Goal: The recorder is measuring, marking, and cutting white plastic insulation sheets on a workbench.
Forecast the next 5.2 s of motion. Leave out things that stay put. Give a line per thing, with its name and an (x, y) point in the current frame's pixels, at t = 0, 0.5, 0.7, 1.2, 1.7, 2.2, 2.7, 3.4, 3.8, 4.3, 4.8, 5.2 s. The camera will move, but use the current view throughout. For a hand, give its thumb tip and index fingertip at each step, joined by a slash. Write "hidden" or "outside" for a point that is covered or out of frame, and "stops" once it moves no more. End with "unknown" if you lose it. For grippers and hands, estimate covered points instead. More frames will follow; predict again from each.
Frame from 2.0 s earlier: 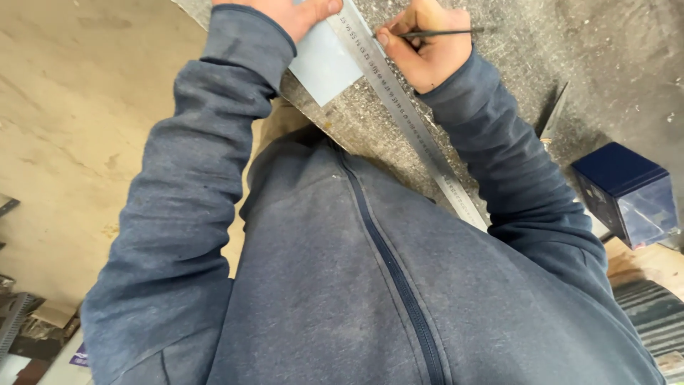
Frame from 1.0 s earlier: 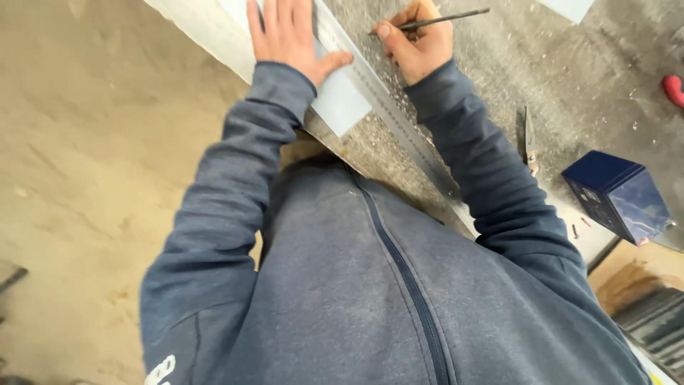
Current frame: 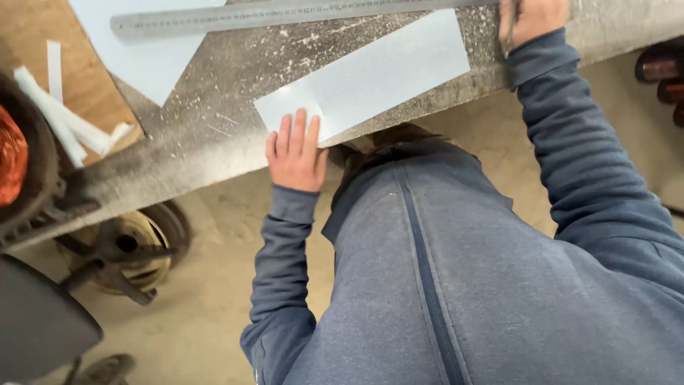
white plastic insulation strip: (366, 78) (312, 96) (245, 61) (185, 99) (416, 34) (508, 34) (510, 71) (498, 113) (539, 125) (549, 120) (540, 120) (534, 120)
long steel ruler: (460, 3) (452, 5) outside outside outside outside stops
thin dark metal scribe: (511, 21) outside stops
left hand: (324, 149)/(319, 120) (226, 186)/(224, 180) (177, 207)/(165, 203) (113, 192)/(113, 189) (316, 84)/(294, 64) (423, 47)/(418, 22) (431, 69)/(435, 55) (464, 103)/(467, 90) (501, 108)/(496, 99) (521, 91)/(523, 79) (535, 96)/(533, 92) (529, 89)/(534, 79)
right hand: (507, 5)/(507, 4) (530, 19)/(532, 12) (531, 23)/(527, 11) (536, 20)/(530, 6) (499, 34)/outside (561, 2)/outside (448, 74)/(452, 55) (472, 103)/(485, 95) (506, 110)/(526, 108) (523, 113)/(537, 102) (515, 115)/(534, 115) (517, 110)/(526, 100)

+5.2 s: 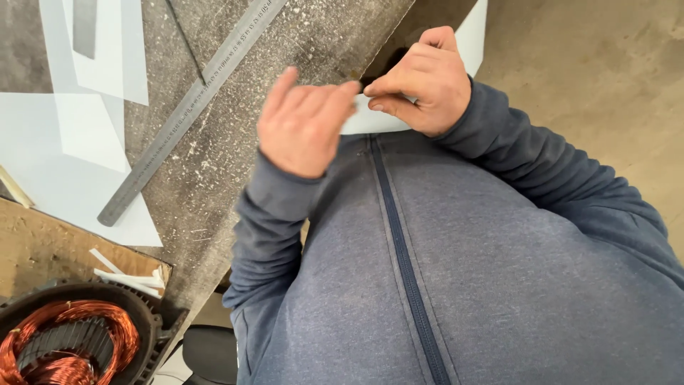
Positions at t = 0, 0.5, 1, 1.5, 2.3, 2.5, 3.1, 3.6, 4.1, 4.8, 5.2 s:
white plastic insulation strip: (390, 112) (391, 110) (386, 110) (356, 112) (331, 106) (328, 111) (284, 120) (270, 121) (258, 124) (256, 132) (253, 135)
left hand: (352, 99)/(350, 86) (347, 101)/(349, 103) (368, 100)/(359, 98) (337, 101)/(326, 102) (339, 92)/(322, 102) (328, 98)/(310, 107) (344, 83)/(337, 82) (329, 92)/(327, 95) (327, 94)/(317, 92) (341, 100)/(326, 110) (343, 95)/(323, 106)
right hand: (376, 102)/(375, 90) (374, 109)/(395, 88) (374, 96)/(378, 86) (371, 91)/(369, 66) (344, 83)/(355, 72) (341, 86)/(365, 69) (356, 77)/(357, 70) (348, 67)/(370, 51) (354, 85)/(348, 71) (364, 91)/(393, 66) (369, 68)/(378, 56)

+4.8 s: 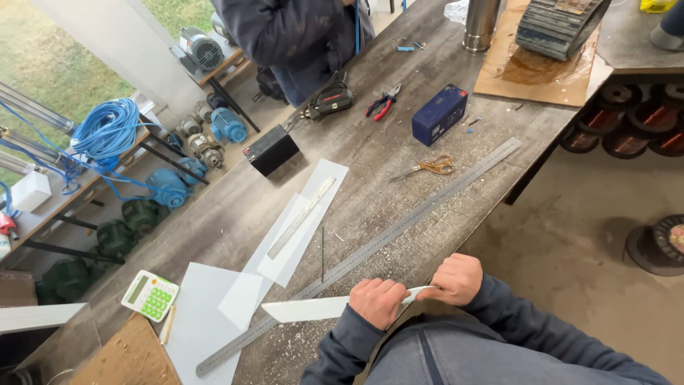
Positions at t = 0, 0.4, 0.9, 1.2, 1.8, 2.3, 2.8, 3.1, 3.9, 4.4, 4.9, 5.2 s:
white plastic insulation strip: (353, 306) (350, 308) (400, 257) (424, 245) (460, 284) (455, 269) (428, 281) (428, 277) (453, 286) (440, 277) (431, 281) (418, 281)
left hand: (405, 294)/(396, 298) (407, 292)/(395, 296) (377, 273)/(373, 271) (396, 271)/(398, 264) (382, 288)/(383, 271) (388, 293)/(389, 279) (388, 298)/(388, 289) (385, 295)/(383, 283) (389, 302)/(384, 299) (380, 305)/(377, 292) (391, 312)/(390, 294) (374, 319)/(372, 303)
right hand: (420, 297)/(438, 285) (424, 284)/(428, 278) (463, 237)/(466, 218) (438, 257)/(432, 237) (441, 275)/(448, 270) (423, 273)/(425, 260) (398, 301)/(395, 286) (393, 295)/(394, 285) (398, 300)/(415, 289) (416, 291)/(415, 286) (417, 292)/(416, 286) (389, 311)/(383, 297)

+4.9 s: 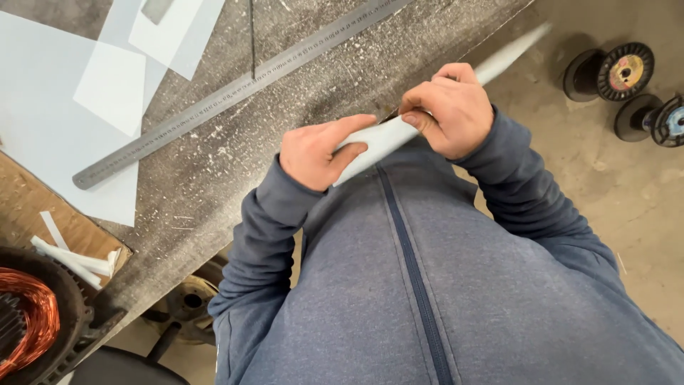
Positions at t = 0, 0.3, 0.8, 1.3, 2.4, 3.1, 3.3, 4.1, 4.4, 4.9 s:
white plastic insulation strip: (433, 107) (416, 104) (365, 94) (364, 102) (361, 101) (356, 106) (353, 108) (323, 113) (321, 108) (310, 116)
left hand: (363, 144)/(367, 118) (336, 148)/(336, 126) (303, 121)/(295, 118) (286, 111)/(282, 112) (315, 110)/(308, 107) (315, 115)/(307, 118) (312, 113)/(304, 115) (319, 104)/(312, 92) (307, 104)/(308, 100) (295, 105)/(288, 98)
right hand: (403, 117)/(404, 109) (360, 140)/(357, 120) (312, 120)/(319, 110) (324, 112)/(322, 88) (327, 115)/(320, 101) (324, 115)/(324, 108) (322, 115)/(335, 105) (330, 102)/(331, 92) (323, 106)/(334, 97) (340, 102)/(338, 77)

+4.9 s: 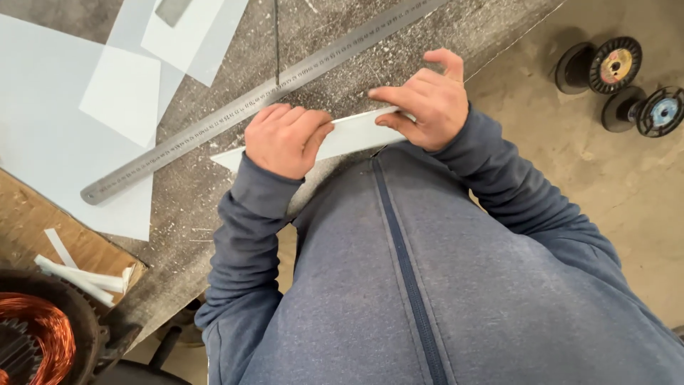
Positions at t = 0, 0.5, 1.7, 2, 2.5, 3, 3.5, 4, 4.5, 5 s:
white plastic insulation strip: (347, 135) (333, 138) (315, 136) (308, 133) (301, 137) (340, 138) (383, 83) (374, 114) (372, 126) (374, 134)
left hand: (334, 125)/(327, 118) (361, 124)/(358, 125) (376, 118)/(367, 122) (372, 118)/(360, 117) (381, 113)/(380, 112) (396, 121)/(392, 116) (362, 175)/(354, 148) (353, 222)/(347, 209) (346, 198)/(360, 192) (357, 210)/(362, 217)
right hand: (376, 119)/(376, 95) (371, 124)/(378, 114) (382, 119)/(394, 109) (384, 119)/(398, 106) (391, 111)/(401, 101) (415, 121)/(438, 106) (454, 65)/(457, 43) unknown

